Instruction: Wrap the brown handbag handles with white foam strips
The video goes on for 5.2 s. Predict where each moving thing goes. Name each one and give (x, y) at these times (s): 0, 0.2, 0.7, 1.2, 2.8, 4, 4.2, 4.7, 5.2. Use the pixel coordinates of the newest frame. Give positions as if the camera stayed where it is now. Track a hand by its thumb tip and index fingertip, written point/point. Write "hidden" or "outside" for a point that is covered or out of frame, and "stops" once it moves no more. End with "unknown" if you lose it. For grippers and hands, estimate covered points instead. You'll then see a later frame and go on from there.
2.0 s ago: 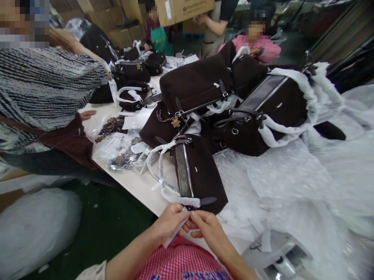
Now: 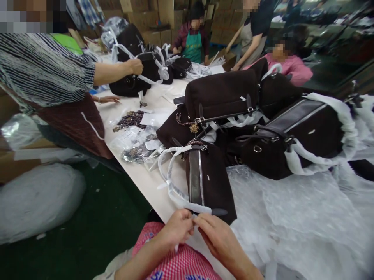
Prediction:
short white foam strip: (192, 222) (191, 222) (190, 214) (193, 215) (203, 217) (196, 216) (196, 217) (195, 214) (193, 212)
left hand: (198, 219)/(192, 222) (199, 221)/(192, 222) (189, 217)/(192, 226) (193, 213)/(191, 226) (210, 217)/(202, 221) (196, 213)/(194, 226) (196, 213)/(194, 223) (195, 212)/(193, 217) (193, 212)/(189, 213)
right hand: (202, 227)/(194, 227) (201, 224)/(194, 224) (194, 213)/(195, 216) (202, 200)/(198, 198) unknown

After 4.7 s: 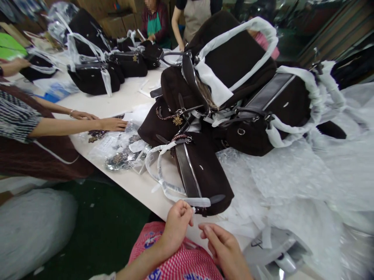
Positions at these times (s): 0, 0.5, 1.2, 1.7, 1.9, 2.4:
short white foam strip: (192, 210) (190, 209) (189, 212) (189, 212) (184, 216) (190, 216)
left hand: (192, 209)/(191, 214) (190, 209)/(187, 211) (190, 209)/(187, 214) (187, 215)/(190, 220) (188, 214)/(191, 219) (191, 217)/(186, 216)
right hand: (206, 225)/(199, 230) (193, 214)/(188, 213) (191, 215)/(186, 212) (192, 210)/(194, 215) (188, 207)/(182, 193) (196, 222)/(191, 224)

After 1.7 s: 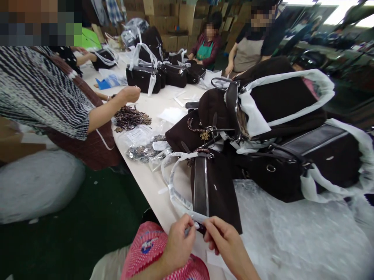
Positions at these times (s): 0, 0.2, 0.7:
right hand: (201, 224)/(200, 231) (197, 219)/(193, 204) (200, 239)/(194, 239)

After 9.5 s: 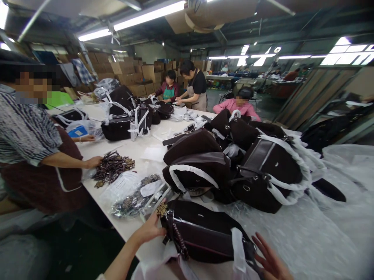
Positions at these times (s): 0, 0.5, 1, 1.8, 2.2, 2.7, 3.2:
brown handbag with braided charm: (207, 235) (210, 239) (205, 236) (204, 235) (204, 245) (200, 244) (207, 255)
left hand: (166, 233)/(170, 205) (172, 224)/(176, 223) (193, 249)/(199, 231) (203, 272)/(203, 249) (194, 237)/(201, 225) (236, 272)/(234, 254) (220, 242)/(222, 224)

